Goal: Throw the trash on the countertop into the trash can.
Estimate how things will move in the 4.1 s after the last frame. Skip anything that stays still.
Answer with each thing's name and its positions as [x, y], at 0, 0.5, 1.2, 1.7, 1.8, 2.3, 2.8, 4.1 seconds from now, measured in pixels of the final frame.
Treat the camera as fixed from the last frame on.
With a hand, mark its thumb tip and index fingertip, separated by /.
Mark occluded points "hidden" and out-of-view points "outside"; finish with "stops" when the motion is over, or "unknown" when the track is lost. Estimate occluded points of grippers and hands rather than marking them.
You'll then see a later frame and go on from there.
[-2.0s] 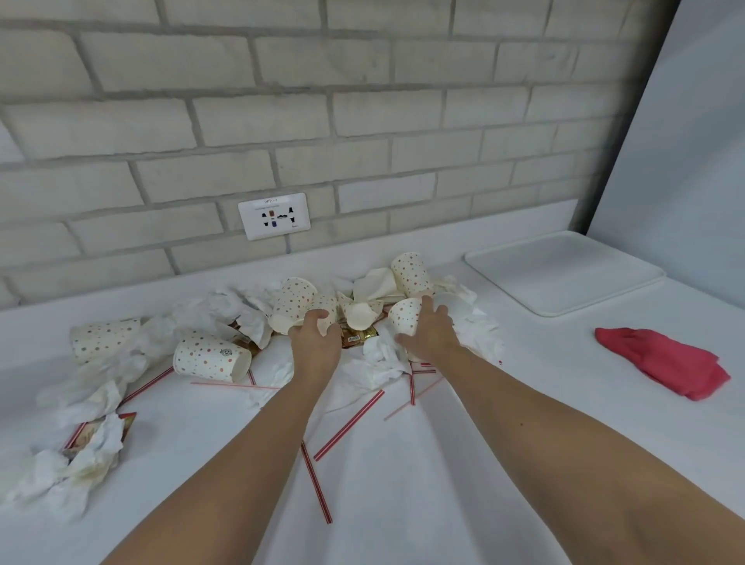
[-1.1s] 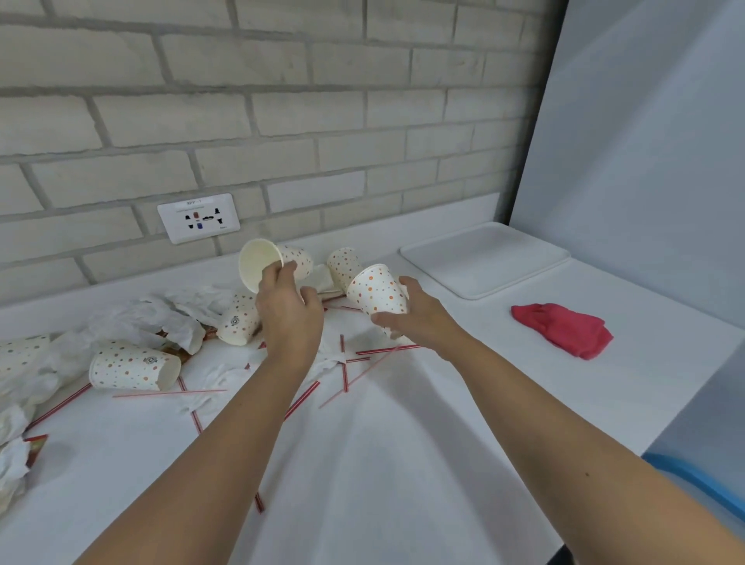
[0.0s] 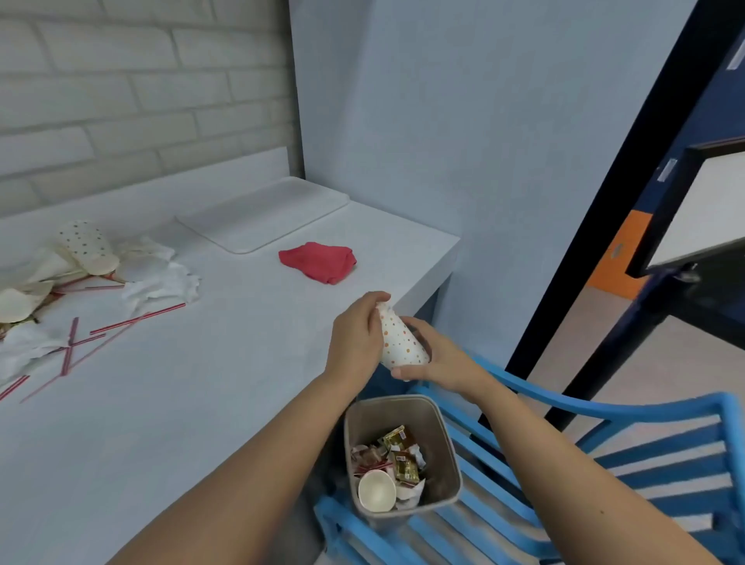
dotted paper cup: [390, 330] [405, 392] [383, 474] [379, 490] stops
dotted paper cup: [403, 347] [407, 415] [384, 481] hidden hidden hidden hidden hidden
crumpled white tissue: [26, 347] [26, 347] [26, 347] [26, 347] [26, 347] [26, 347] [26, 347] outside
crumpled white tissue: [161, 287] [161, 287] [161, 287] [161, 287] [161, 287] [161, 287] [161, 287] [139, 258]
left hand: [376, 306]/[387, 290] [409, 398]/[413, 385] [375, 387]/[385, 374] [349, 371]/[360, 361] [334, 357]/[346, 349] [133, 351]/[146, 342] outside outside
right hand: [387, 377]/[394, 323] [410, 359]/[406, 371] [406, 466]/[391, 455] [371, 445]/[376, 438] [358, 422]/[364, 422] [188, 366]/[194, 367] [67, 361]/[70, 369] [164, 253]/[153, 259]

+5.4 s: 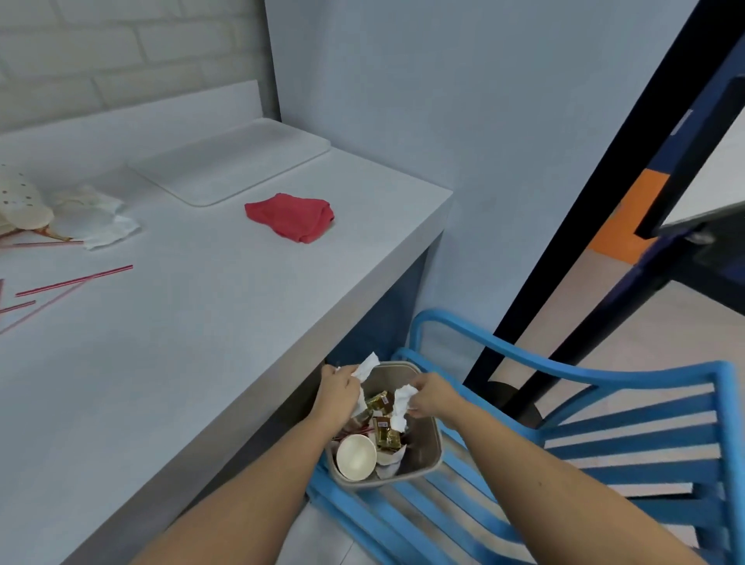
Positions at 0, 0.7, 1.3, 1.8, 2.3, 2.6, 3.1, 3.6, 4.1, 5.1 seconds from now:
crumpled white tissue: [363, 375] [356, 419] stops
crumpled white tissue: [403, 405] [384, 416] stops
bunch of red straws: [17, 309] [17, 309] [17, 309] [17, 309] [6, 313] [45, 313] [50, 328] [31, 330] [17, 297] [9, 331]
left hand: [352, 374]/[358, 362] [356, 349]/[363, 335] [96, 316]/[96, 300] outside outside outside outside outside outside outside
right hand: [414, 410]/[411, 401] [392, 369]/[379, 370] [169, 320]/[167, 329] outside [11, 329]/[13, 318] [52, 323]/[48, 317] [66, 317]/[69, 321] [43, 332]/[36, 323] outside/[21, 297] [2, 338]/[4, 341]

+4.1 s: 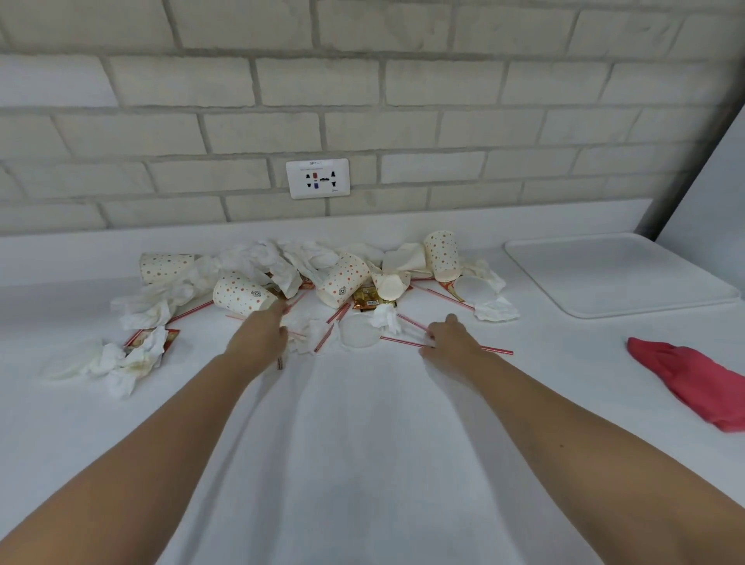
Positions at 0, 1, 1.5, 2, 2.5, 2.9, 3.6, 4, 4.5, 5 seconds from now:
bunch of red straws: [283, 332] [322, 267] [426, 302] outside outside outside stops
bunch of red straws: [419, 330] [420, 359] [497, 360] outside outside outside stops
dotted paper cup: [243, 296] [243, 296] [243, 296] [243, 296] [243, 296] [243, 296] [243, 296] [243, 296] [243, 296] [261, 300]
left hand: [278, 323]/[282, 308] [312, 267]/[305, 282] [430, 302]/[441, 320] outside outside outside outside [552, 397]/[558, 408] [346, 324]/[351, 329] [245, 288]/[244, 275]
right hand: [422, 347]/[431, 337] [428, 373]/[437, 382] [479, 357]/[471, 368] outside outside outside outside [595, 447]/[587, 454] [417, 355]/[417, 362] [364, 305]/[368, 314]

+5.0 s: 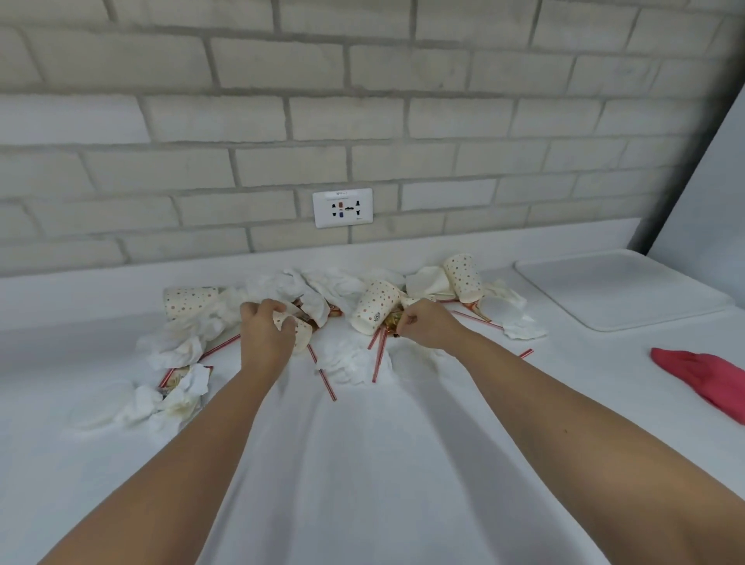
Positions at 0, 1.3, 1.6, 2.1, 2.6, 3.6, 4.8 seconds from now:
dotted paper cup: [289, 331] [289, 309] [344, 301] [503, 324] outside outside outside
dotted paper cup: [375, 306] [376, 305] [430, 310] [610, 374] outside outside hidden
left hand: [287, 319]/[283, 307] [261, 290]/[265, 302] [319, 282]/[325, 292] [492, 303]/[494, 316] outside outside outside
right hand: [407, 330]/[409, 338] [379, 288]/[385, 291] [431, 292]/[444, 294] [597, 354]/[645, 351] outside outside outside

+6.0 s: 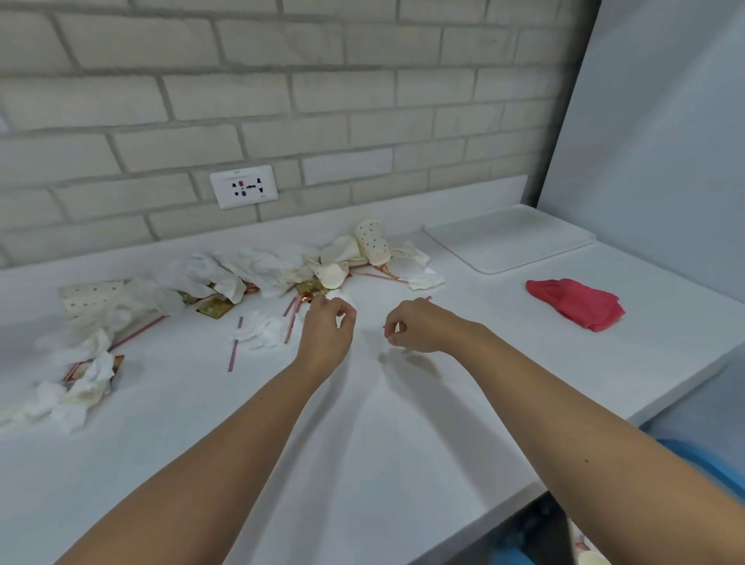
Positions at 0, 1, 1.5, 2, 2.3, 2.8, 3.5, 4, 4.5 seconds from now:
red straw: [426, 299] [405, 312] [438, 294] [423, 266] [440, 276] [470, 304] [619, 365] [742, 494] [711, 558]
red straw: [380, 276] [392, 282] [415, 307] [425, 316] [434, 323] [428, 327] [560, 327] [676, 434] [586, 515]
small white tissue: [425, 280] [425, 280] [425, 280] [421, 283] [440, 293] [465, 321] [579, 381] [678, 515] outside
left hand: [349, 309]/[352, 312] [376, 280]/[381, 270] [399, 294]/[400, 295] [409, 304]/[407, 309] [409, 310]/[412, 311] [401, 333]/[411, 325] [562, 351]/[574, 350] [719, 449]/[721, 454] [633, 489]/[623, 459]
right hand: [391, 335]/[387, 339] [429, 314]/[429, 317] [443, 304]/[443, 307] [426, 285]/[432, 287] [446, 297]/[453, 294] [478, 322]/[481, 326] [572, 380]/[598, 378] [685, 503]/[702, 512] [680, 521]/[671, 511]

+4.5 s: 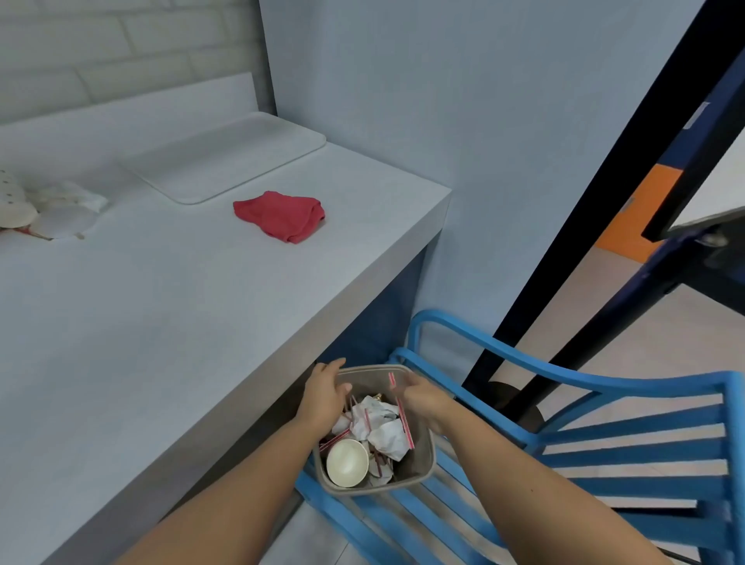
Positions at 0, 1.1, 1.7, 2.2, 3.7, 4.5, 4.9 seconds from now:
red straw: [402, 411] [358, 482] hidden hidden hidden hidden hidden
left hand: [347, 382]/[344, 357] [124, 281]/[137, 302] outside outside outside outside outside
right hand: [386, 390]/[387, 382] [156, 292]/[160, 307] outside outside outside outside outside

